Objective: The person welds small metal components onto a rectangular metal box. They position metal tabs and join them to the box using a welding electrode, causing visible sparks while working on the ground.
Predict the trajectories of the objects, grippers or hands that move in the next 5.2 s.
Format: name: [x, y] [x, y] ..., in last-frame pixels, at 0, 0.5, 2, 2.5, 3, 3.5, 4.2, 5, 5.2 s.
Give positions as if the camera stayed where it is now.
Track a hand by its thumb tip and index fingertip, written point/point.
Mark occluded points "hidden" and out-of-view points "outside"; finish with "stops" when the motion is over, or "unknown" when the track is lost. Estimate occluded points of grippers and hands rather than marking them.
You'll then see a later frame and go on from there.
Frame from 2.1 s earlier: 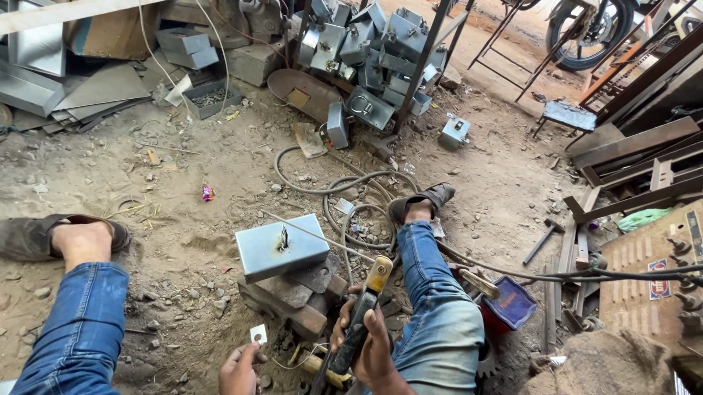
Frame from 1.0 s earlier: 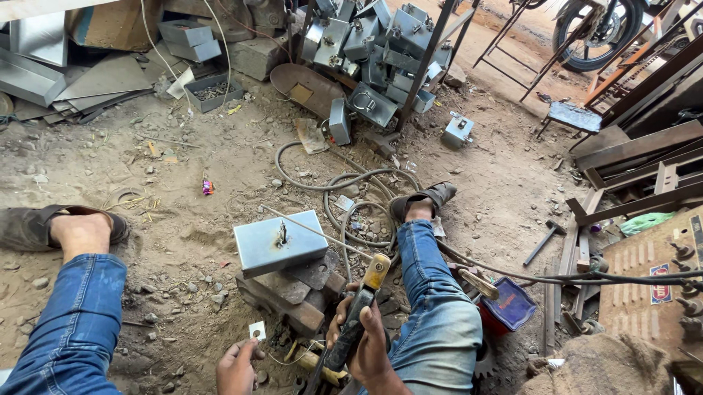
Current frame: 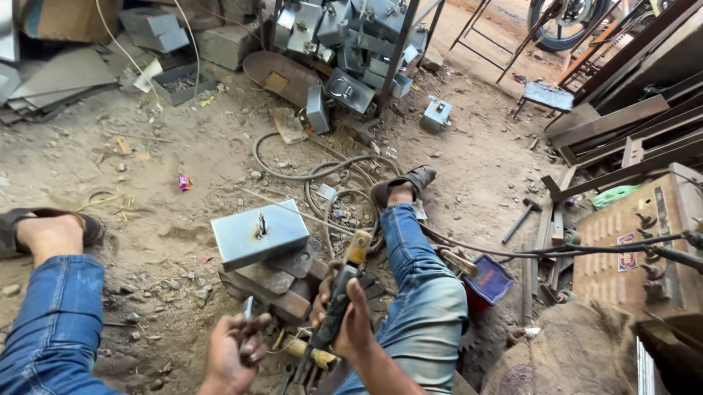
yellow and black welding electrode holder with rod: [343, 284] [350, 284] [339, 298] [311, 303] [263, 288] [237, 280] [221, 300] [230, 259] [238, 267]
small square metal tab with a hole: [248, 308] [252, 348] [309, 371] [321, 375] [290, 359] [276, 344] [280, 346] [280, 309] [290, 326]
left hand: [242, 320]/[252, 320] [242, 343]/[255, 345] [298, 367]/[305, 343] [307, 364]/[306, 350] [284, 366]/[282, 358] [272, 352]/[272, 350] [266, 333]/[267, 333] [278, 321]/[280, 319] [289, 340]/[290, 335]
right hand: [357, 284]/[332, 279] [362, 282]/[339, 269] [345, 295]/[335, 279] [432, 247]/[452, 232] [499, 265]/[495, 260] unknown

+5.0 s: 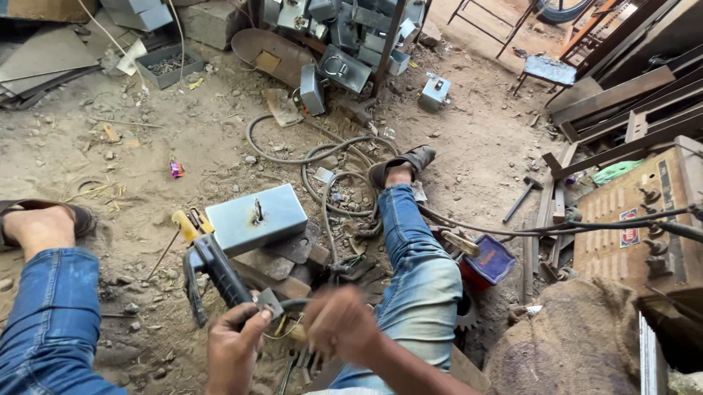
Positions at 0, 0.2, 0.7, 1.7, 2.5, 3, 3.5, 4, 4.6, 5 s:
yellow and black welding electrode holder with rod: [213, 257] [223, 264] [220, 275] [364, 258] [348, 276] [342, 280] [338, 283] [330, 300] [323, 302] [310, 295]
small square metal tab with a hole: [269, 304] [280, 320] [274, 336] [289, 346] [235, 278] [235, 275] [230, 268] [232, 259] [235, 261] [241, 260]
left hand: [268, 316]/[270, 315] [280, 335]/[281, 330] [267, 343]/[267, 338] [281, 353]/[283, 347] [233, 288]/[243, 293] [234, 286]/[241, 288] [226, 277]/[234, 281] [227, 267]/[235, 278] [232, 270]/[236, 275] [238, 271]/[241, 277]
right hand: [321, 338]/[312, 347] [323, 284]/[304, 297] [515, 112]/[491, 117] [357, 264]/[353, 253] [339, 289]/[338, 266] [333, 291]/[334, 267] [326, 295]/[330, 270] [307, 329]/[319, 293] [296, 338]/[310, 302] [287, 325]/[304, 284]

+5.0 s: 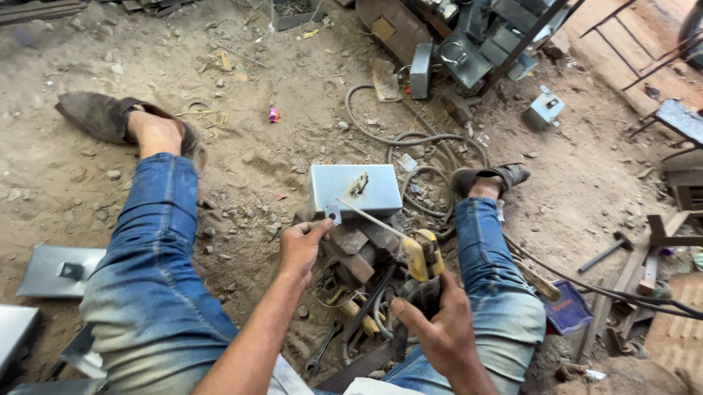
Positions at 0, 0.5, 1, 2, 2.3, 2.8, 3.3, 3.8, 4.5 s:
yellow and black welding electrode holder with rod: [423, 283] [440, 281] [426, 285] [423, 281] [498, 289] [593, 288] [604, 297] [662, 280] [482, 276]
small square metal tab with a hole: [333, 215] [328, 226] [315, 248] [297, 255] [297, 256] [298, 252] [304, 249] [296, 245] [317, 286]
left hand: [328, 225]/[327, 231] [320, 231]/[319, 237] [307, 249]/[318, 257] [292, 252]/[297, 259] [293, 254]/[297, 259] [295, 253]/[298, 262] [298, 250]/[300, 256] [294, 247]/[296, 259] [310, 284]/[322, 290]
right hand: [395, 304]/[414, 269] [424, 296]/[425, 268] [447, 283]/[417, 269] [442, 280]/[411, 265] [539, 292]/[503, 266] [656, 307]/[591, 267] [662, 313]/[609, 275] outside/[655, 261] [501, 273]/[480, 255]

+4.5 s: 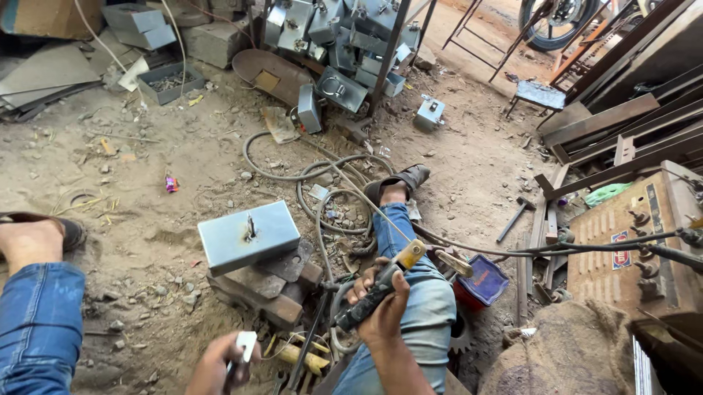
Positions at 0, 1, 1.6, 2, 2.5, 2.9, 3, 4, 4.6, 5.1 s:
yellow and black welding electrode holder with rod: [384, 282] [371, 284] [370, 278] [369, 281] [377, 292] [587, 233] [591, 235] [391, 258] [355, 281] [359, 306]
small square metal tab with a hole: [246, 345] hidden hidden hidden hidden [251, 336] [250, 331] [234, 323] [222, 277] [232, 272]
left hand: [237, 345]/[252, 347] [247, 381]/outside outside outside outside/[267, 390] [244, 332]/[251, 327] [238, 334]/[245, 323] [235, 328]/[237, 322] [226, 284]/[235, 283] [230, 281]/[235, 279]
right hand: [398, 273]/[380, 263] [379, 275]/[365, 266] [382, 269]/[365, 258] [380, 271]/[366, 261] [396, 277]/[377, 265] [655, 252]/[596, 219] [660, 268]/[592, 229] [394, 256]/[391, 236] [350, 288]/[351, 264] [347, 323]/[349, 291]

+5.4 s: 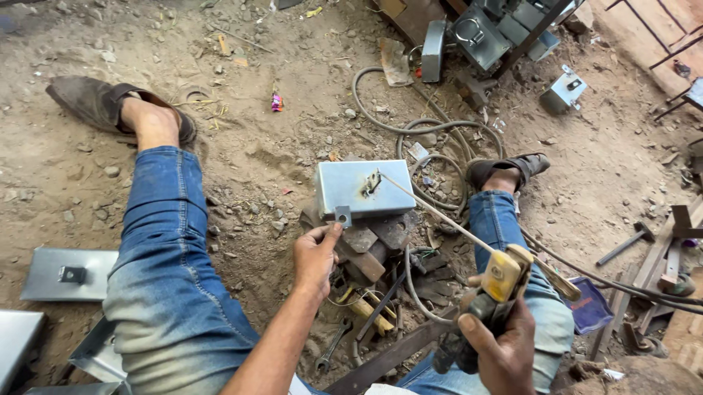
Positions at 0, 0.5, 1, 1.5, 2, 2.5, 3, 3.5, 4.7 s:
yellow and black welding electrode holder with rod: [490, 304] [450, 282] [445, 288] [436, 290] [436, 293] [448, 295] [436, 300] stops
right hand: [464, 318]/[473, 284] [420, 305]/[436, 262] [414, 310]/[430, 268] [414, 310]/[429, 272] [413, 311]/[427, 278] [418, 313]/[433, 288] [408, 318]/[423, 280] [407, 320]/[428, 289] [406, 321]/[422, 293]

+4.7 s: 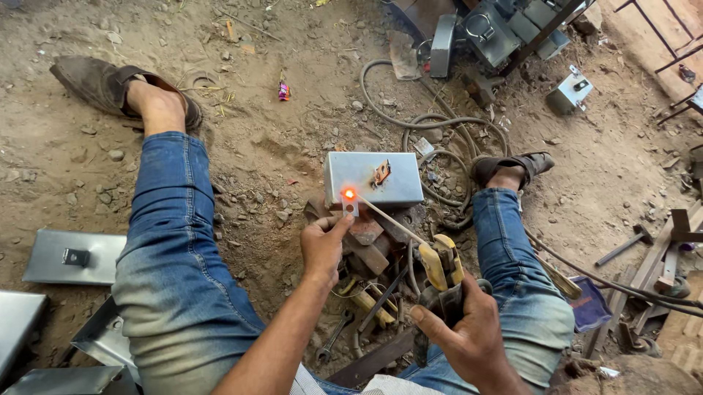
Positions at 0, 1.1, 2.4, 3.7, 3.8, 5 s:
yellow and black welding electrode holder with rod: [443, 294] [498, 298] [420, 325] [416, 308] [440, 314] [431, 298]
left hand: [349, 218]/[348, 220] [348, 234]/[347, 241] [334, 269]/[338, 271] [331, 271]/[331, 262] [329, 269]/[329, 261] [332, 273]/[334, 270]
right hand: [414, 311]/[430, 284] [467, 306]/[483, 277] [403, 337]/[409, 298] [403, 324]/[413, 297] [422, 319]/[428, 291] [413, 306]/[421, 286]

